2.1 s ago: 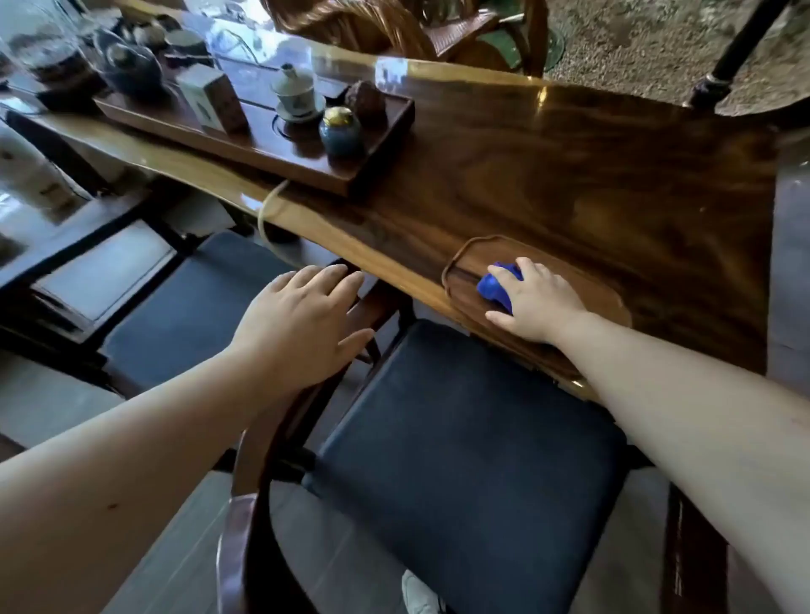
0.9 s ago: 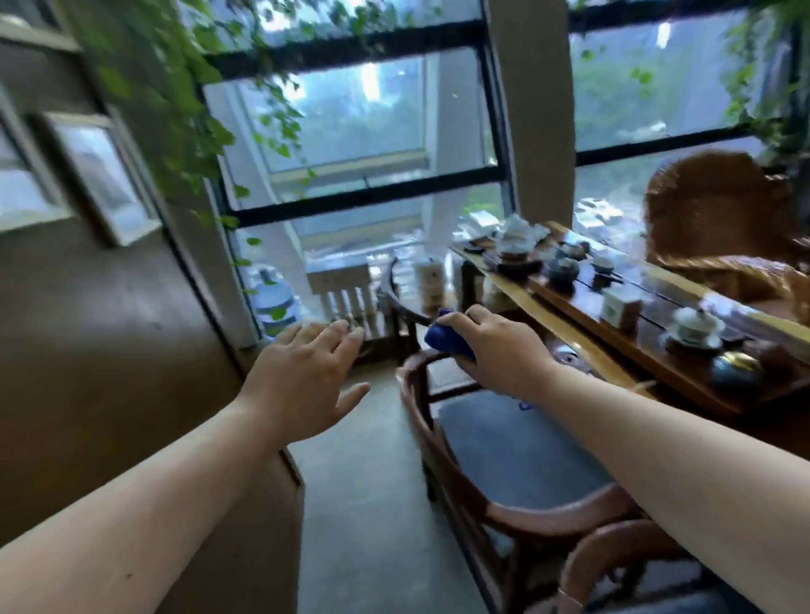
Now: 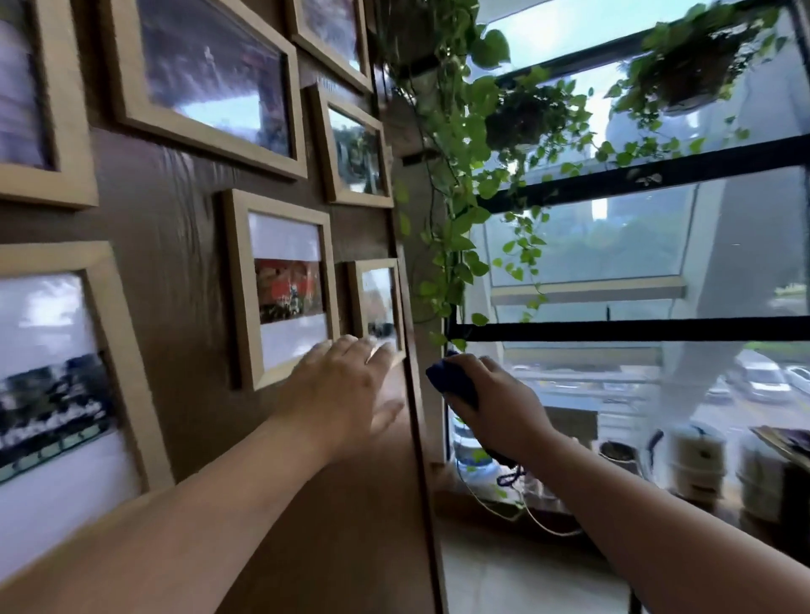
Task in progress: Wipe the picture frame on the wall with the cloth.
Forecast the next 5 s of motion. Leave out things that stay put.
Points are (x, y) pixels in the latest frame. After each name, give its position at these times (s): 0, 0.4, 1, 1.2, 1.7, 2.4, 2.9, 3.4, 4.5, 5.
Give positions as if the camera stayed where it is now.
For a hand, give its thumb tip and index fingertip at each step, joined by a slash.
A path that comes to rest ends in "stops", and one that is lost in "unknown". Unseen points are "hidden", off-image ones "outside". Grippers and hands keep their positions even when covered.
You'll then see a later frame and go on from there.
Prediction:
blue cloth: (456, 384) (425, 314) (393, 289) (382, 287) (396, 291) (383, 301) (384, 324) (402, 337) (365, 179) (351, 142)
left hand: (410, 395)/(396, 335) (387, 307)/(376, 268) (372, 290)/(365, 254) (375, 294)/(370, 249) (374, 302)/(371, 251) (371, 304)/(372, 256) (370, 304)/(372, 260) (367, 300)/(371, 261) (360, 203)/(344, 170) (356, 194)/(337, 135)
right hand: (445, 388)/(448, 355) (415, 318)/(419, 290) (384, 291)/(390, 268) (375, 298)/(379, 272) (391, 303)/(393, 284) (381, 310)/(377, 293) (384, 333)/(377, 318) (401, 346)/(392, 334) (363, 188)/(363, 165) (350, 142)/(351, 118)

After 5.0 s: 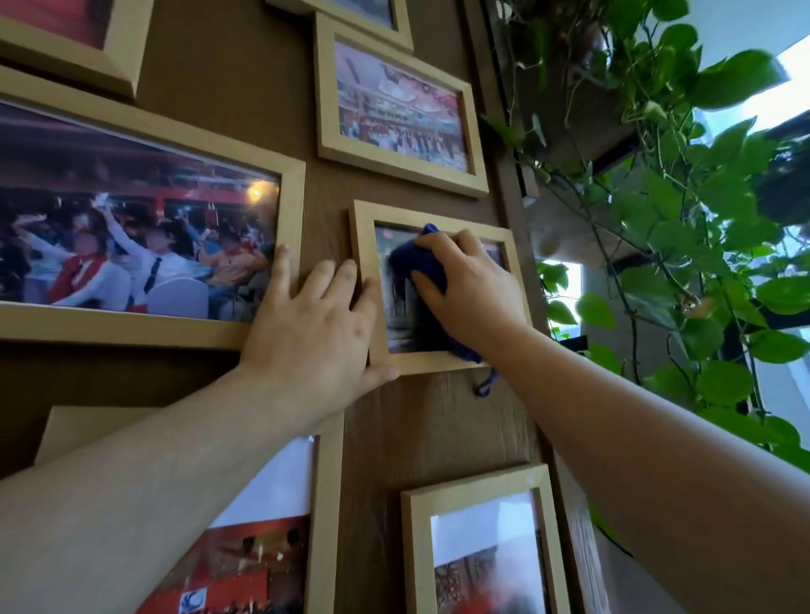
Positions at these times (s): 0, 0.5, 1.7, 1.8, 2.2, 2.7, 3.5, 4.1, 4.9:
blue cloth: (421, 271) (426, 289) (517, 324) (507, 323) (368, 372) (117, 481) (111, 557) outside outside
left hand: (405, 362)/(375, 267) (409, 364)/(378, 267) (407, 369)/(381, 267) (407, 369)/(377, 265) (206, 453)/(191, 329) (19, 613)/(68, 433) outside/(92, 394) outside/(90, 393) outside/(89, 399)
right hand: (416, 272)/(420, 236) (422, 296)/(421, 261) (515, 341)/(512, 311) (505, 339)/(505, 304) (351, 386)/(361, 332) (87, 522)/(118, 439) (73, 602)/(111, 510) outside/(120, 585) outside

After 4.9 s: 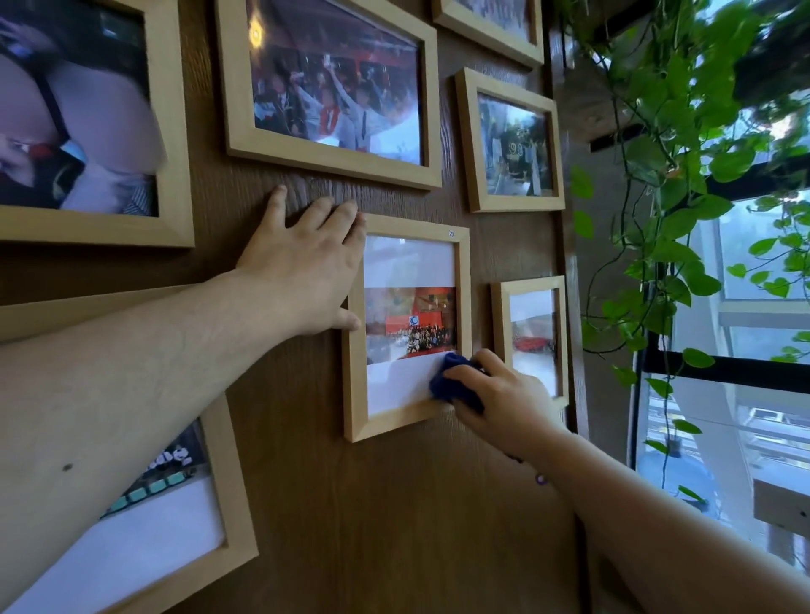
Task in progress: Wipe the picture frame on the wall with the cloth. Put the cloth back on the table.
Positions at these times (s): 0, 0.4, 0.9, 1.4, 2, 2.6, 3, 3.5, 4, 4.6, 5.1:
blue cloth: (457, 382) (424, 236) (319, 28) (378, 63) (348, 77) (310, 106) (415, 135) (531, 188) (805, 346) hidden hidden
left hand: (367, 315)/(363, 205) (363, 251)/(344, 157) (300, 122)/outside (295, 142)/(230, 8) (295, 142)/(234, 8) (296, 140)/(234, 8) (294, 143)/(231, 8) (482, 224)/(456, 162) (719, 376)/(682, 315) unknown
right hand: (449, 403)/(444, 372) (421, 256)/(417, 217) (312, 35)/outside (378, 55)/(386, 20) (348, 86)/(348, 44) (315, 133)/(295, 89) (414, 154)/(404, 121) (535, 211)/(526, 176) outside/(792, 308) unknown

